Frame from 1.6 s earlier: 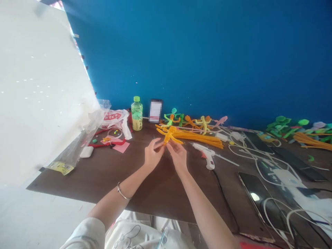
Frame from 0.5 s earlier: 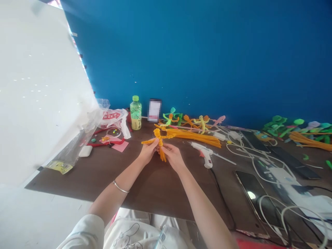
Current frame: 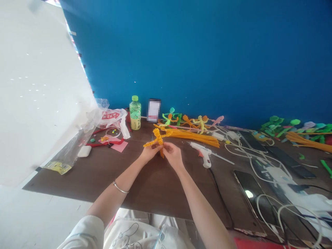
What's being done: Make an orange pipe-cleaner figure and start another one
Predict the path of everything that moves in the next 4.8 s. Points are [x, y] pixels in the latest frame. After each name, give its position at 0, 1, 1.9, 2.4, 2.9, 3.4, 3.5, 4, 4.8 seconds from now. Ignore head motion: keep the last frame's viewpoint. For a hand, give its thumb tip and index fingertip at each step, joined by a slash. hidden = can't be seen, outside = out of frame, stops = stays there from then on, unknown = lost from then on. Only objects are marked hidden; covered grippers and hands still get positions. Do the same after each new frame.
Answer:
orange pipe-cleaner figure: [160, 140] [160, 138] [174, 139] [163, 139] [160, 137] stops
right hand: [162, 148]/[162, 144] [170, 144]/[169, 144] [171, 142]/[171, 139] [166, 146]/[165, 141] [167, 146]/[164, 146] [166, 149]/[160, 145] [165, 149]/[160, 144] [166, 144]/[165, 145] [164, 147]/[167, 140]

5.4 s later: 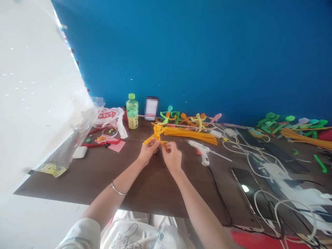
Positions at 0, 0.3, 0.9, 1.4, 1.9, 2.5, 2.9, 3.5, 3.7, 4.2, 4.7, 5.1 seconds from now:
right hand: [163, 145]/[165, 146] [162, 146]/[160, 146] [161, 146]/[162, 143] [164, 145]/[160, 145] [163, 146]/[160, 143] [164, 145]/[162, 146] [163, 142]/[162, 148] [160, 148]/[160, 148] [161, 148]/[159, 148] [162, 146]/[160, 147] [166, 142]/[169, 143] [163, 147]/[159, 146]

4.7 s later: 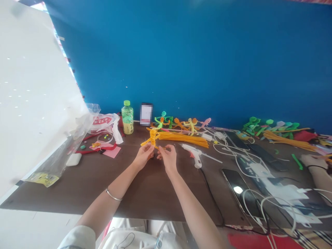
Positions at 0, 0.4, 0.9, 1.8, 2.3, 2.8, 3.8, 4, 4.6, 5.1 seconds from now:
orange pipe-cleaner figure: [153, 140] [153, 141] [152, 141] [149, 140] [149, 141] [146, 140] stops
left hand: [154, 146]/[153, 147] [153, 146]/[153, 147] [151, 144]/[152, 149] [151, 145]/[150, 145] [150, 144]/[149, 147] [149, 142]/[149, 145] stops
right hand: [160, 146]/[163, 147] [158, 152]/[154, 150] [155, 151]/[152, 152] [155, 150]/[156, 154] [157, 152]/[154, 152] [158, 151]/[154, 149] [155, 153]/[149, 152] [154, 154]/[149, 150] [155, 148]/[155, 151] [159, 146]/[156, 148]

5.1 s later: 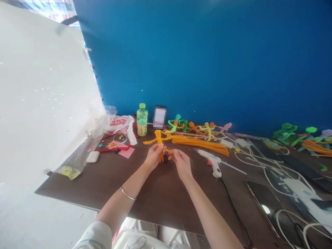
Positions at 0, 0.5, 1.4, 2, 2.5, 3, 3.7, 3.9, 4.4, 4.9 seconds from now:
left hand: [163, 145]/[162, 146] [162, 144]/[162, 145] [163, 146]/[162, 145] [164, 146]/[163, 145] [160, 144]/[158, 146] [164, 147]/[166, 146] [167, 150]/[167, 151] [166, 149]/[166, 151] [164, 147]/[165, 149] [166, 149]/[166, 151]
right hand: [174, 150]/[171, 152] [175, 149]/[174, 151] [169, 154]/[168, 158] [170, 154]/[173, 158] [172, 152]/[171, 151] [168, 155]/[168, 154] [166, 155]/[167, 154] [167, 154]/[166, 154] [170, 155]/[169, 151] [168, 155]/[168, 156]

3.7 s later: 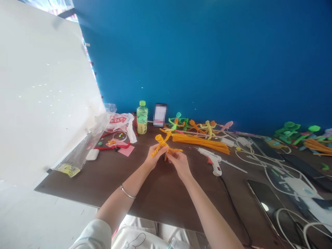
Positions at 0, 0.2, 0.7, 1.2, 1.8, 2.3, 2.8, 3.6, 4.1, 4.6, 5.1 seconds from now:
left hand: [167, 149]/[167, 149] [166, 147]/[166, 149] [164, 146]/[165, 147] [167, 148]/[166, 149] [167, 147]/[166, 150] [165, 146]/[165, 152] [166, 147]/[168, 151] [166, 147]/[166, 148] [164, 145]/[163, 152] [167, 147]/[164, 149] [163, 144]/[163, 151]

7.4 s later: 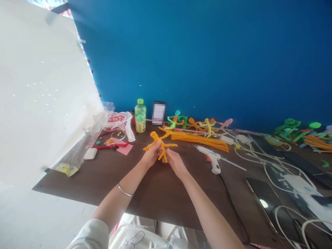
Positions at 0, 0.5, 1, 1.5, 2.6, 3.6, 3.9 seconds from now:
left hand: [160, 142]/[161, 146] [160, 142]/[162, 149] [160, 142]/[164, 152] [159, 141]/[163, 153] [160, 143]/[158, 146] stops

